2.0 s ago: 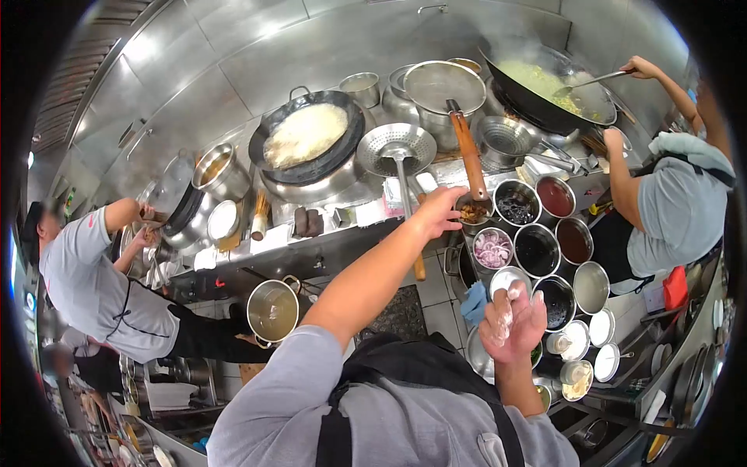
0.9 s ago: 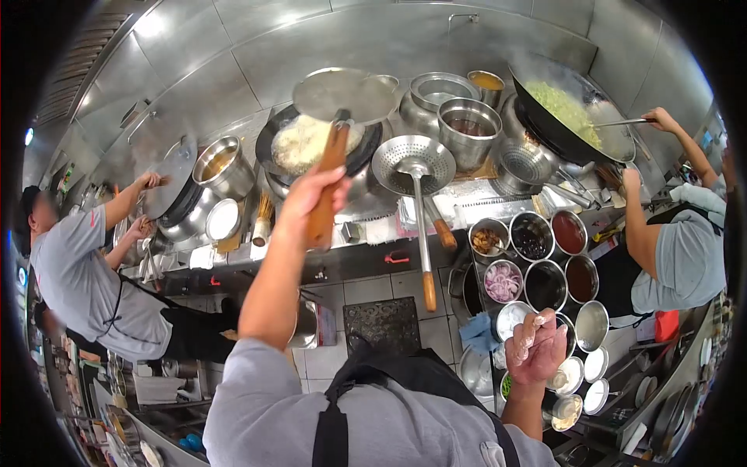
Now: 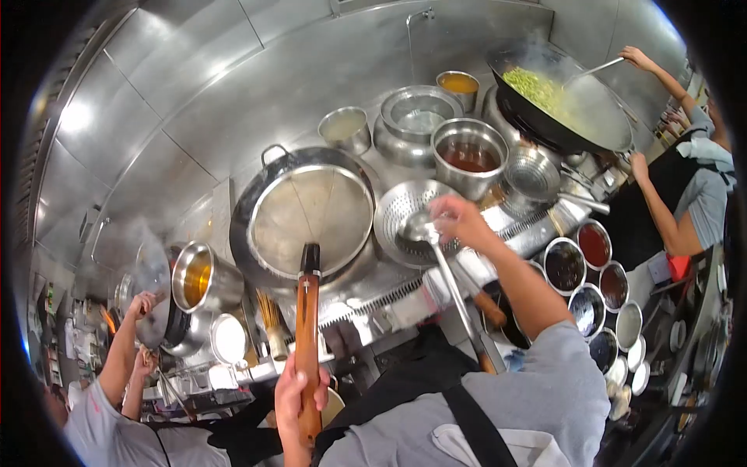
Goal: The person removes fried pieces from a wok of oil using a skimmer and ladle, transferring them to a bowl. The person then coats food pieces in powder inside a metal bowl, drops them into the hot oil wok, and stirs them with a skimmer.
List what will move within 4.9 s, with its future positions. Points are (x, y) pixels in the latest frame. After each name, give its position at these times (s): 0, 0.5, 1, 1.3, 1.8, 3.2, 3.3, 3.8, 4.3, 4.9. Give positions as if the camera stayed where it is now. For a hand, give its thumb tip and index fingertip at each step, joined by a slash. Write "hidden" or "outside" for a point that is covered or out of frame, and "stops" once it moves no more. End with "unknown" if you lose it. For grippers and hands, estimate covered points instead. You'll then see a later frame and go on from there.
mesh skimmer with wooden handle: (312, 250) (315, 220) (302, 219) (282, 239) (229, 315) (322, 241) stops
blue cloth: (545, 390) (545, 390) (545, 390) (545, 390) (545, 390) (545, 390) (545, 390) (525, 361) (530, 387) (525, 374)
left hand: (301, 373)/(310, 352) (328, 338)/(326, 329) (328, 328)/(326, 317) (306, 359)/(311, 336) (260, 440)/(262, 405) (417, 449)/(411, 444) (412, 457)/(408, 455) (409, 451)/(399, 448) (540, 385)/(533, 384) (546, 387)/(532, 384)
right hand: (439, 222)/(430, 205) (452, 108)/(453, 105) (423, 126)/(428, 122) (364, 62)/(378, 67) (416, 148)/(397, 127) (409, 386)/(374, 357) (396, 407)/(373, 388) (519, 379)/(523, 371) (529, 391)/(522, 392) (522, 381)/(514, 376)

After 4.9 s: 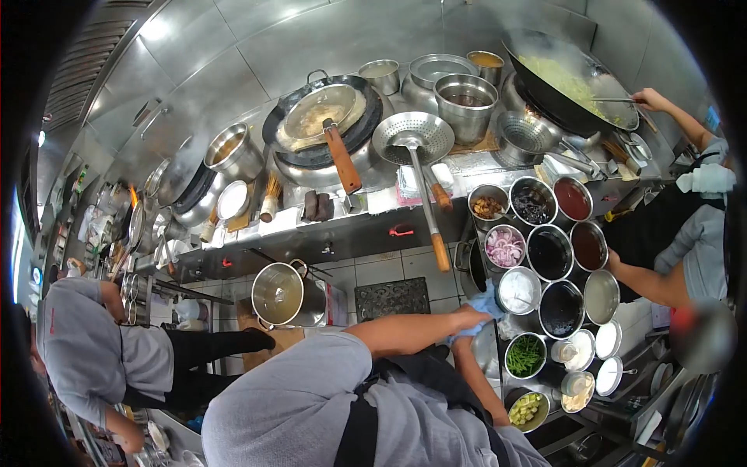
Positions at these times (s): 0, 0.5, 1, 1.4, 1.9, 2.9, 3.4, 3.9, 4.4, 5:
mesh skimmer with wooden handle: (328, 124) (328, 124) (328, 124) (328, 124) (323, 123) (257, 118) (293, 120) (277, 100) (270, 118) (296, 110)
left hand: (492, 317)/(479, 315) (490, 300)/(490, 313) (495, 310)/(488, 315) (483, 308)/(472, 303) (319, 157)/(342, 161) (247, 172)/(247, 166) (281, 158)/(281, 156) (271, 160)/(268, 151) (261, 168)/(260, 161) (285, 163)/(283, 157)
right hand: (473, 317)/(466, 310) (483, 314)/(472, 304) (470, 319)/(473, 315) (469, 342)/(475, 331) (460, 365)/(464, 359) (448, 343)/(448, 342) (452, 363)/(452, 360) (440, 321)/(440, 320) (444, 363)/(444, 362) (446, 353)/(446, 350)

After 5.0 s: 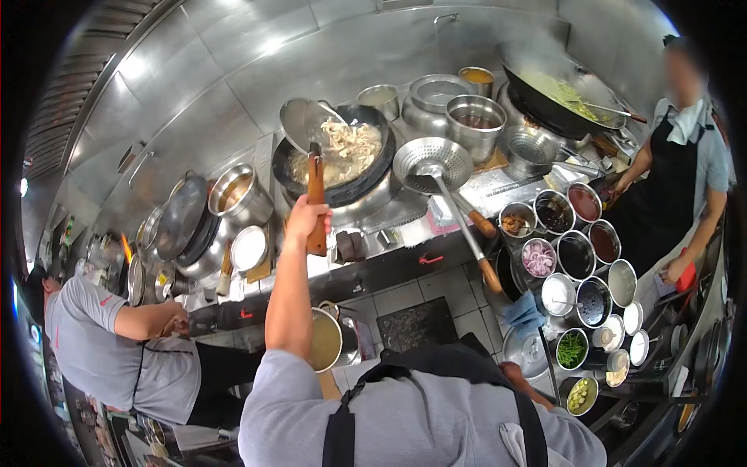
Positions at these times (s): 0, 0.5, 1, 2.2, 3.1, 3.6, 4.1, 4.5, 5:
mesh skimmer with wooden handle: (314, 146) (275, 140) (304, 173) (282, 163) (284, 139) (280, 151) (317, 143) (292, 132) (272, 159)
left hand: (328, 207)/(322, 199) (292, 206)/(288, 196) (313, 226)/(310, 219) (291, 225)/(288, 215) (294, 205)/(290, 194) (288, 211)/(286, 201) (318, 205)/(315, 195) (301, 199)/(299, 188) (283, 225)/(280, 212)
right hand: (497, 364)/(496, 362) (496, 349)/(495, 348) (491, 371)/(489, 369) (493, 361)/(490, 359) (490, 355)/(488, 355) (491, 362)/(490, 361) (491, 375)/(489, 376) (486, 346)/(485, 346) (489, 366)/(487, 366)

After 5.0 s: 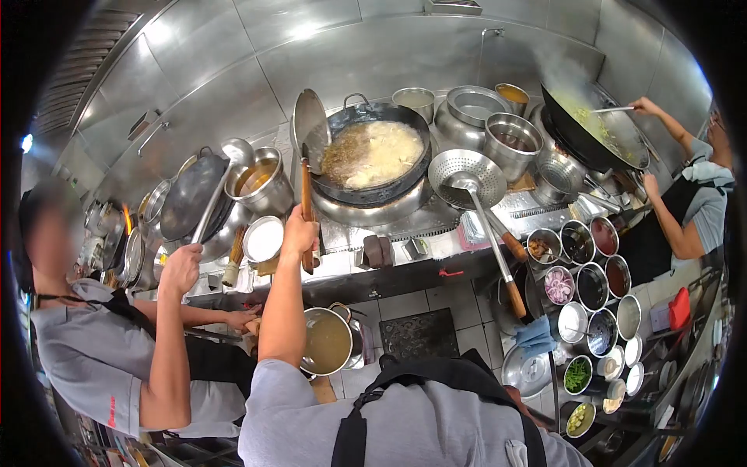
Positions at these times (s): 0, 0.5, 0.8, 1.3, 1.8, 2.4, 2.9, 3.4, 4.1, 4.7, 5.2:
mesh skimmer with wooden handle: (307, 148) (362, 136) (370, 116) (317, 126) (369, 143) (370, 111) (317, 142) (378, 133) (339, 129) (385, 108) (466, 91)
left hand: (316, 223)/(313, 208) (363, 199)/(361, 188) (377, 199)/(371, 183) (334, 206)/(326, 190) (372, 198)/(367, 190) (375, 196)/(367, 179) (330, 218)/(323, 203) (377, 184)/(375, 178) (359, 206)/(351, 191) (390, 171)/(386, 166) (449, 131)/(448, 128)
right hand: (497, 384)/(495, 384) (485, 399)/(485, 396) (493, 382)/(492, 383) (502, 365)/(498, 362) (495, 375)/(494, 371) (497, 358)/(494, 358) (504, 350)/(502, 350) (495, 376)/(497, 373) (503, 349)/(500, 350) (504, 355)/(502, 355) (491, 388)/(494, 387)

